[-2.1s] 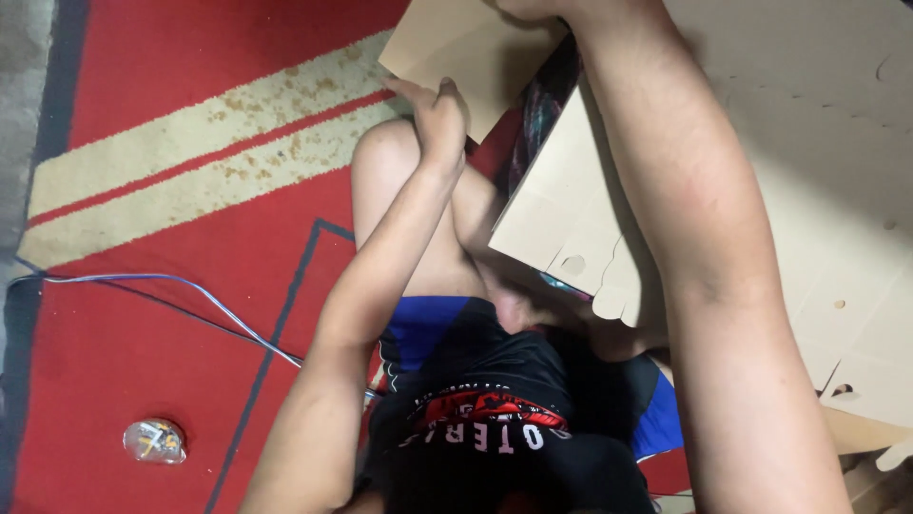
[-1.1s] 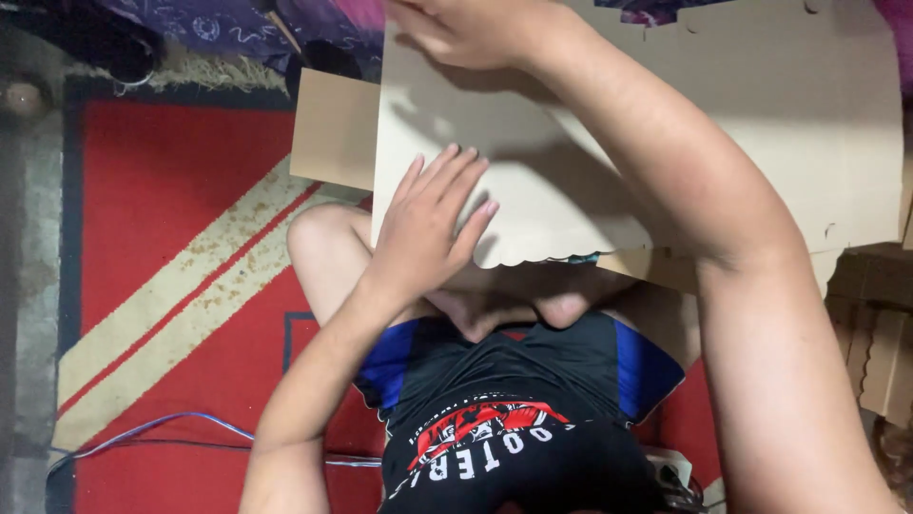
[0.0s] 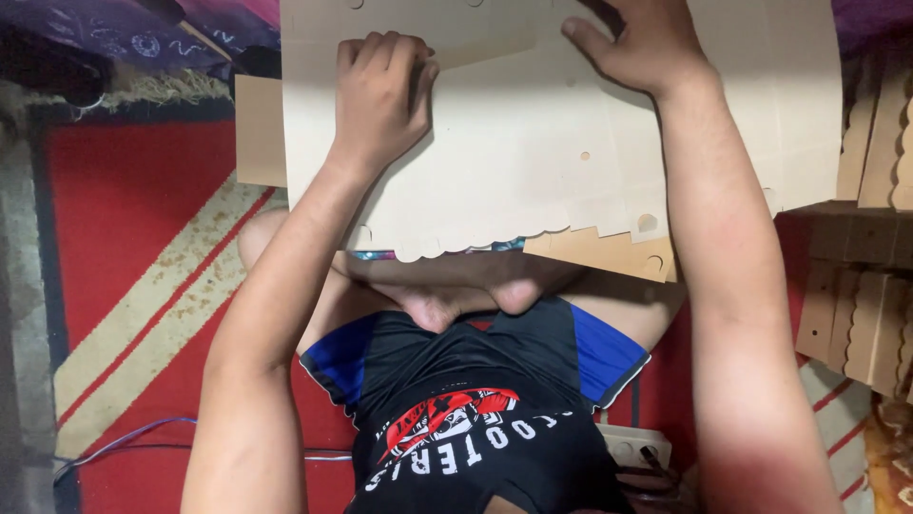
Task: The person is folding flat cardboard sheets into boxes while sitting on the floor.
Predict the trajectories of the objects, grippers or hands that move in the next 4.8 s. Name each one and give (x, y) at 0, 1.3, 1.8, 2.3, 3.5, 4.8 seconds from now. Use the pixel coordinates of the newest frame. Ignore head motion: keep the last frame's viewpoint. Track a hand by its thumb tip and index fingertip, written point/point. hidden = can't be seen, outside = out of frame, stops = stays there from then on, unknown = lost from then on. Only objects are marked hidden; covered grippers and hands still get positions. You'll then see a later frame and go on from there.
left hand: (428, 62)/(424, 55) (484, 63)/(492, 42) (543, 112)/(567, 53) (524, 148)/(528, 61) (389, 114)/(377, 64) (508, 151)/(548, 62)
right hand: (578, 25)/outside (568, 29)/(561, 16) unknown

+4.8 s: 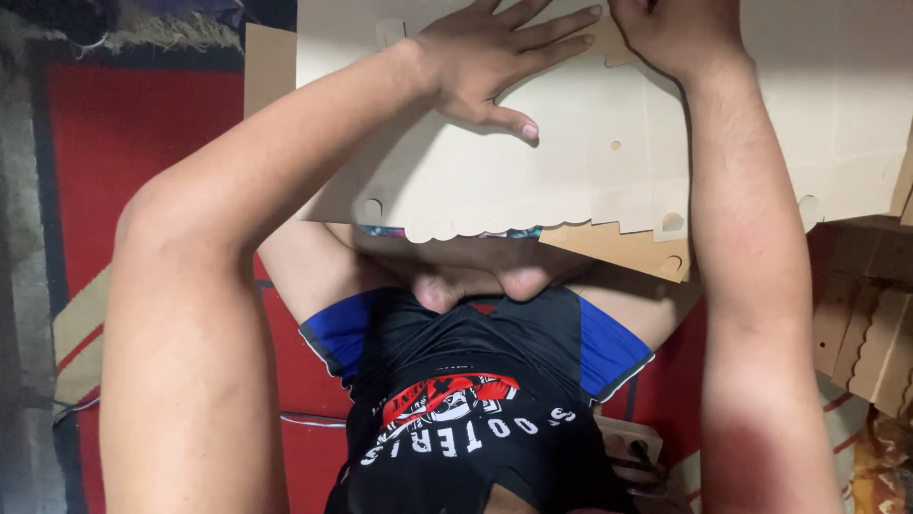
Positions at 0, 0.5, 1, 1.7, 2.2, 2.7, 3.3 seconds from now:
die-cut cardboard sheet with scalloped edges: (621, 114) (631, 114) (626, 112) (621, 112) (617, 117) (614, 118) (591, 111)
left hand: (534, 137)/(584, 44) (560, 137)/(604, 47) (559, 136)/(603, 44) (584, 127)/(618, 23) (579, 77)/(589, 30) (565, 50)/(584, 23) (547, 31)/(540, 28)

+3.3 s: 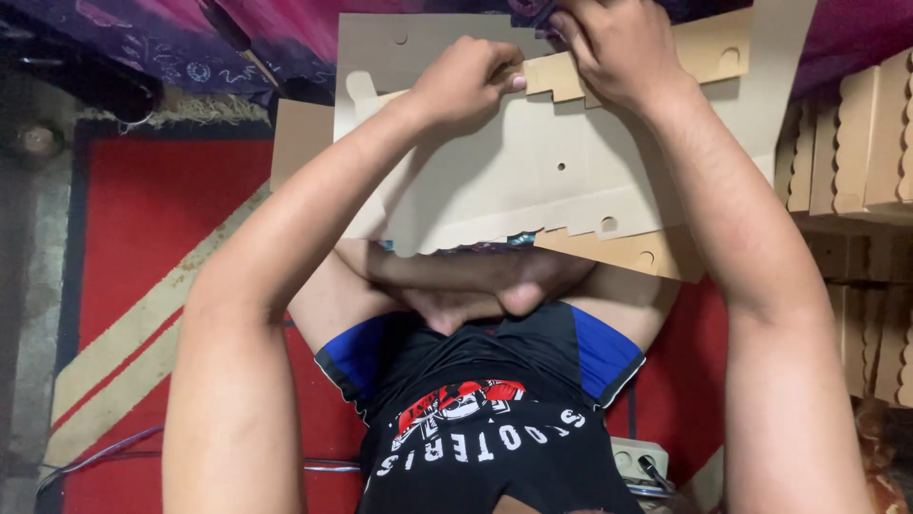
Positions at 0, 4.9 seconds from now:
die-cut cardboard sheet with scalloped edges: (564, 143) (418, 197)
left hand: (518, 81)/(513, 80) (522, 114)/(540, 80)
right hand: (565, 16)/(559, 10) (544, 33)/(544, 58)

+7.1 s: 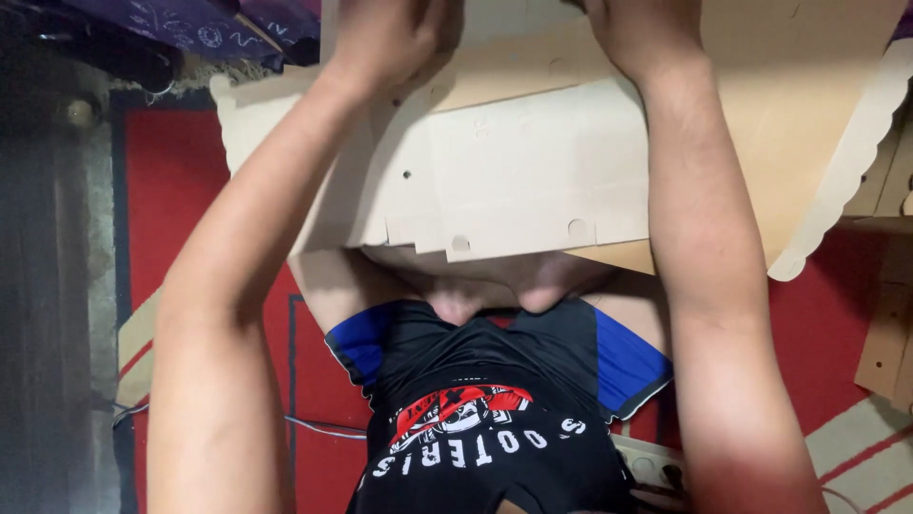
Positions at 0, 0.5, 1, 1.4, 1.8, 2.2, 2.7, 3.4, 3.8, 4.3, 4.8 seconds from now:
die-cut cardboard sheet with scalloped edges: (435, 157) (457, 117) (450, 146) (454, 147) (476, 152) (558, 148) (578, 143) (566, 161) (569, 155) (570, 141) (585, 137)
left hand: (434, 3)/(431, 10) (352, 41)/(335, 28) (327, 74)/(321, 72) (299, 89)/(297, 81) (312, 99)/(304, 91) (354, 83)/(351, 53) (391, 85)/(393, 62) (424, 133)/(438, 102) (497, 148)/(512, 80) (518, 132)/(522, 66) (523, 122)/(521, 64)

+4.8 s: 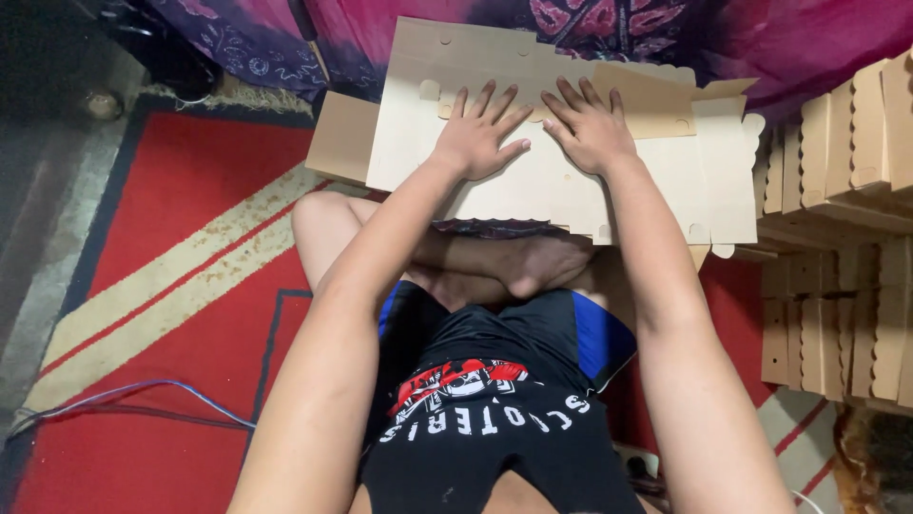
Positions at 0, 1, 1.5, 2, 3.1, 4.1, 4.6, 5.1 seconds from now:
die-cut cardboard sheet with scalloped edges: (573, 164) (573, 162) (575, 161) (574, 165) (574, 164) (591, 171) (592, 179) (583, 163)
left hand: (527, 145)/(527, 104) (510, 249)/(529, 177) (503, 191)/(517, 165) (545, 193)/(552, 153) (496, 204)/(513, 164) (565, 235)/(582, 192) (565, 211)/(576, 200) (561, 211)/(576, 190)

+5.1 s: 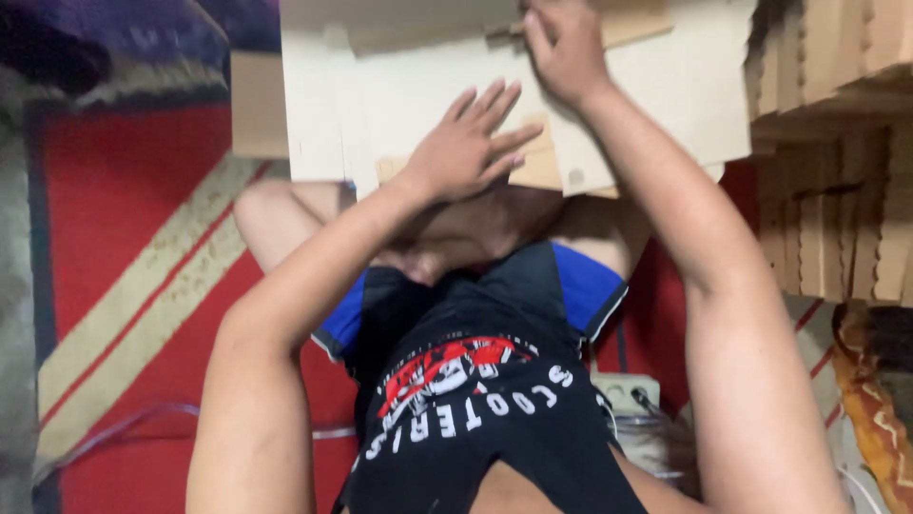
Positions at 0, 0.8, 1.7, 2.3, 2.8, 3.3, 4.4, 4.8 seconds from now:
die-cut cardboard sheet with scalloped edges: (542, 93) (498, 91) (409, 95) (416, 82) (397, 86) (392, 86) (407, 111) (404, 106)
left hand: (524, 158)/(540, 126) (469, 86)/(467, 68) (424, 132)/(420, 96) (462, 139)/(471, 80) (473, 155)/(476, 87) (472, 149)/(471, 97) (452, 148)/(443, 110) (456, 145)/(458, 97)
right hand: (530, 21)/(524, 7) (568, 146)/(561, 116) (554, 124)/(547, 106) (480, 173)/(471, 114) (480, 182)/(479, 117) (502, 181)/(496, 139) (522, 110)/(529, 74) (492, 139)/(495, 90)

